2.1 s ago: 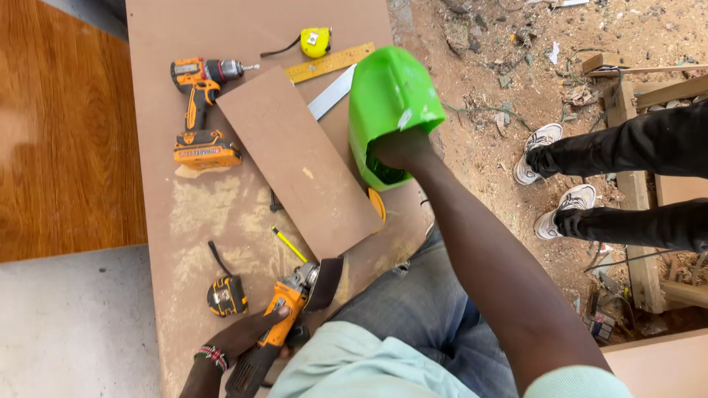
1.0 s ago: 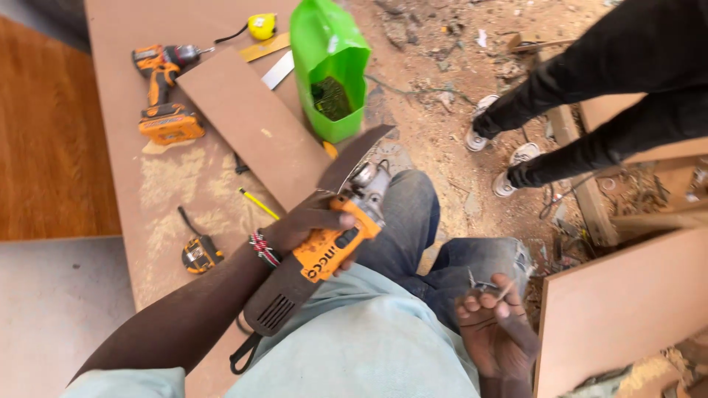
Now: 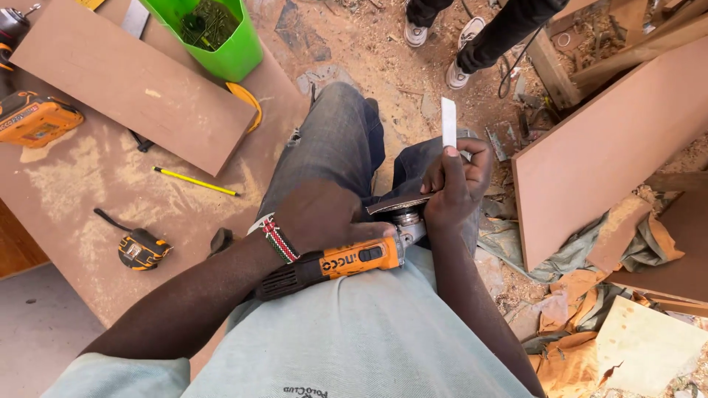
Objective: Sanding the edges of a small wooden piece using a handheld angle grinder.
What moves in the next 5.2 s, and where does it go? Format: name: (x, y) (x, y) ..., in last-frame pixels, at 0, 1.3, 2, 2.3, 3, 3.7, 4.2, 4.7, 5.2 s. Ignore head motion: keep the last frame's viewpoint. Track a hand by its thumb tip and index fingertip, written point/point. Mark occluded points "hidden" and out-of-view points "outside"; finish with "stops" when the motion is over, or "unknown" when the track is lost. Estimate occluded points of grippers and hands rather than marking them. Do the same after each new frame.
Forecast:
thin metal utility blade: (449, 124) (434, 130) (494, 120) (450, 116) (486, 132) (474, 132) (467, 136) (454, 135) (437, 133)
left hand: (392, 234)/(345, 232) (405, 215)/(403, 205) (395, 209)/(397, 189) (392, 193)/(394, 193) (413, 228)/(387, 216) (412, 220)/(406, 210) (417, 223)/(407, 197) (411, 225)/(399, 211) (410, 226)/(413, 209)
right hand: (450, 150)/(452, 146) (441, 153)/(438, 148) (490, 147)/(492, 141) (458, 141)/(454, 138) (484, 162)/(482, 155) (474, 159)/(474, 154) (466, 162)/(466, 157) (463, 162)/(460, 156) (449, 164)/(448, 152)

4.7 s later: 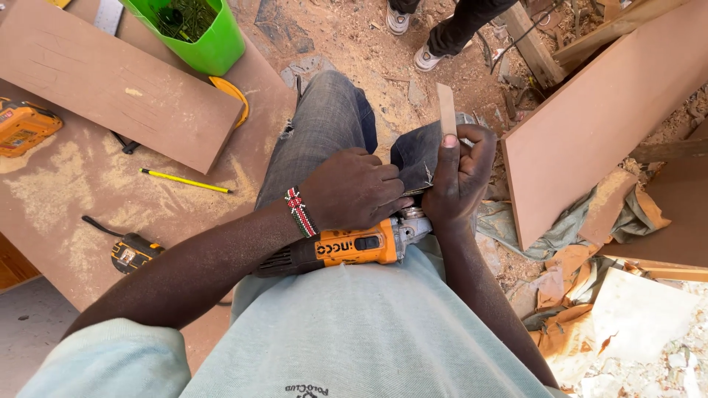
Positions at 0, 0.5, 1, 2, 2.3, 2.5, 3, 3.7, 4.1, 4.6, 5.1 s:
orange angle grinder with sanding disc: (356, 243) (355, 244) (341, 208) (400, 183) (399, 184) (381, 196) (403, 195) (386, 200) (396, 193) (386, 194) (381, 202)
thin metal utility blade: (447, 111) (430, 110) (446, 139) hidden hidden hidden hidden hidden hidden hidden hidden
left hand: (409, 205)/(396, 193) (409, 207)/(410, 190) (368, 128)/(378, 105) unknown
right hand: (458, 138)/(454, 132) (444, 140)/(442, 128) (446, 171)/(429, 156) (401, 177)/(373, 177) (414, 185)/(385, 144) (378, 197)/(356, 184) (414, 191)/(396, 155) (380, 199)/(357, 198) (398, 184)/(387, 169) (365, 203)/(383, 175) (362, 223)/(348, 216)

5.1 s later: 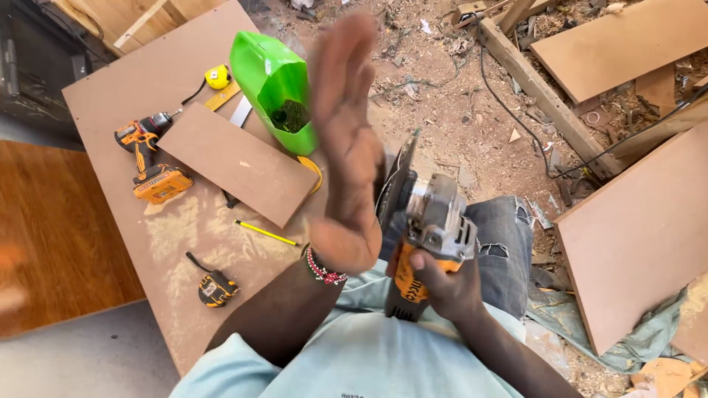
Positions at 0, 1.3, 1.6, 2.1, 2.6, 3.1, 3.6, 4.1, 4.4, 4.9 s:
orange angle grinder with sanding disc: (425, 245) (427, 250) (429, 232) (424, 245) (442, 242) (443, 241) (442, 233) (368, 228) (375, 237) (413, 240)
thin metal utility blade: hidden hidden hidden hidden hidden hidden hidden (462, 212) (522, 178) (491, 192)
left hand: (305, 250)/(338, 52) (132, 181)/outside (389, 279)/(385, 89) (394, 204)/(408, 42) (268, 175)/(309, 47) (372, 184)/(398, 105) (448, 197)/(437, 141) (344, 153)/(358, 144) (363, 162)/(389, 158) (445, 162)/(476, 157)
right hand: (409, 257)/(399, 258) (421, 262)/(409, 231) (427, 218)/(422, 209) (433, 232)/(427, 210) (451, 243)/(423, 220) (447, 240)/(437, 215) (454, 227)/(439, 198) (442, 258)/(429, 247) (513, 219)/(548, 154) (515, 196)/(499, 203)

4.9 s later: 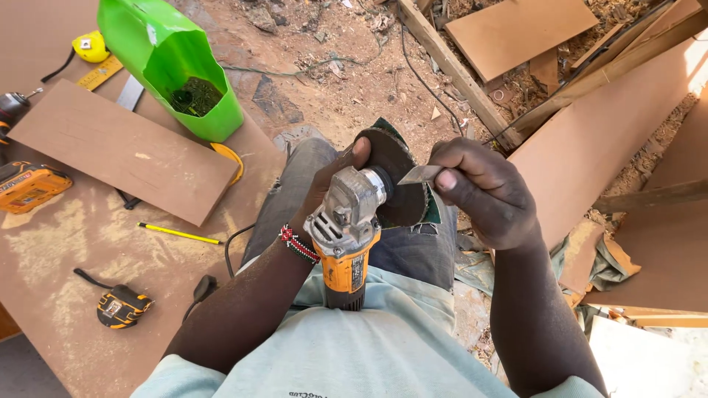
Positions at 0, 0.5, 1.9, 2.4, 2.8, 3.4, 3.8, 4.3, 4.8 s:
orange angle grinder with sanding disc: (346, 230) (351, 234) (337, 231) (340, 235) (326, 238) (342, 237) (331, 236) (348, 230) (346, 235)
thin metal utility blade: (420, 175) (415, 185) (427, 198) (401, 210) (429, 226) (398, 204) (392, 248) (437, 181) (416, 178)
left hand: (373, 144)/(404, 137) (376, 153)/(394, 143) (364, 159)/(386, 163) (359, 159)/(381, 158) (325, 146)/(346, 178) (340, 157)/(372, 162) (335, 168)/(357, 155) (343, 171)/(348, 178) (360, 153)/(371, 156)
right hand: (443, 177)/(428, 185) (443, 176)/(433, 191) (448, 196)/(433, 207) (422, 196)/(417, 213) (444, 222)/(433, 234) (419, 191)/(411, 206) (414, 233)/(408, 247) (449, 183)/(434, 190) (438, 175)/(427, 186)

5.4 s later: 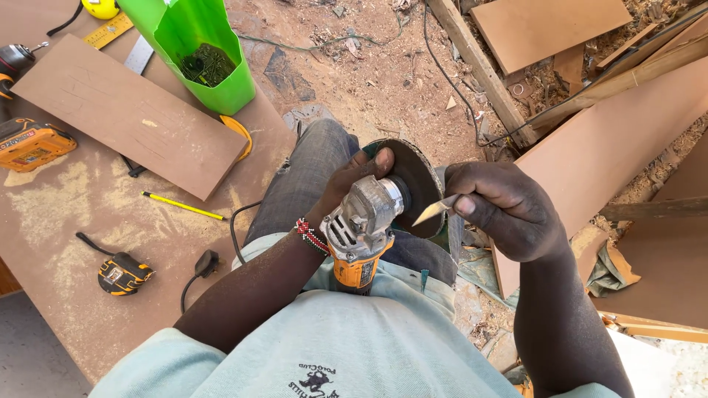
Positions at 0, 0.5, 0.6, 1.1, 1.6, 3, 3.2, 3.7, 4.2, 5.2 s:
orange angle grinder with sanding disc: (361, 230) (375, 239) (374, 238) (357, 227) (371, 223) (368, 219) (371, 213) (369, 215) (371, 221) (376, 221)
thin metal utility blade: (434, 210) (475, 236) (482, 241) (501, 218) (450, 183) (488, 198) (494, 214) (529, 171) (475, 179) (461, 199)
left hand: (375, 163)/(382, 164) (410, 174)/(403, 186) (405, 171)/(411, 181) (369, 156)/(370, 173) (402, 147)/(412, 149) (388, 137)/(394, 148) (384, 135)/(383, 151) (377, 139)/(384, 147) (384, 147)/(393, 151) (386, 155)/(400, 152)
right hand: (463, 196)/(451, 212) (492, 236)/(489, 245) (499, 243)/(495, 252) (520, 225)/(513, 235) (479, 181)/(462, 195) (507, 206)/(482, 199) (511, 216)/(476, 210) (519, 192)/(501, 189) (493, 174)/(477, 177) (485, 192)/(465, 199)

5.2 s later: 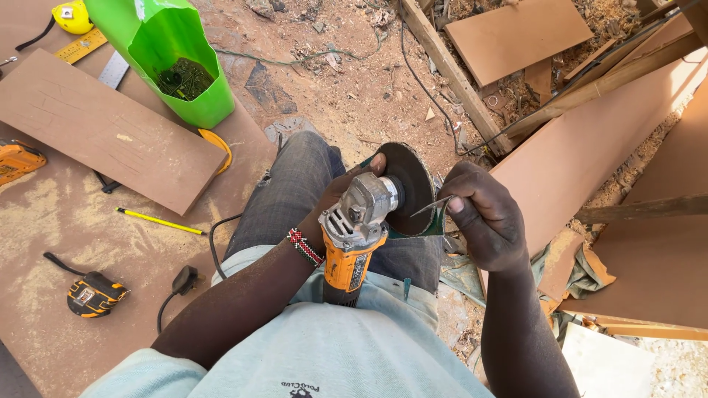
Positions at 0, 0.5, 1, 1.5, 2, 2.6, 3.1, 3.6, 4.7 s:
orange angle grinder with sanding disc: (355, 230) (355, 238) (358, 246) (335, 234) (351, 235) (366, 239) (361, 242) (366, 245) (350, 228)
thin metal utility blade: (430, 206) (431, 228) (459, 242) (485, 228) (462, 183) (440, 193) (431, 209) (443, 232) (413, 180)
left hand: (364, 166)/(377, 162) (369, 180)/(375, 180) (371, 190)/(379, 190) (342, 164)/(355, 194) (373, 149)/(383, 158) (424, 163)/(431, 174) (419, 168)/(422, 181) (426, 185)/(420, 196) (394, 141)/(404, 153)
right hand: (452, 198)/(434, 205) (452, 218)/(444, 228) (468, 233)/(469, 250) (499, 231)/(492, 241) (480, 196)/(459, 199) (465, 188)/(452, 203) (460, 201)/(447, 217) (467, 229)/(461, 243) (442, 180)/(432, 196)

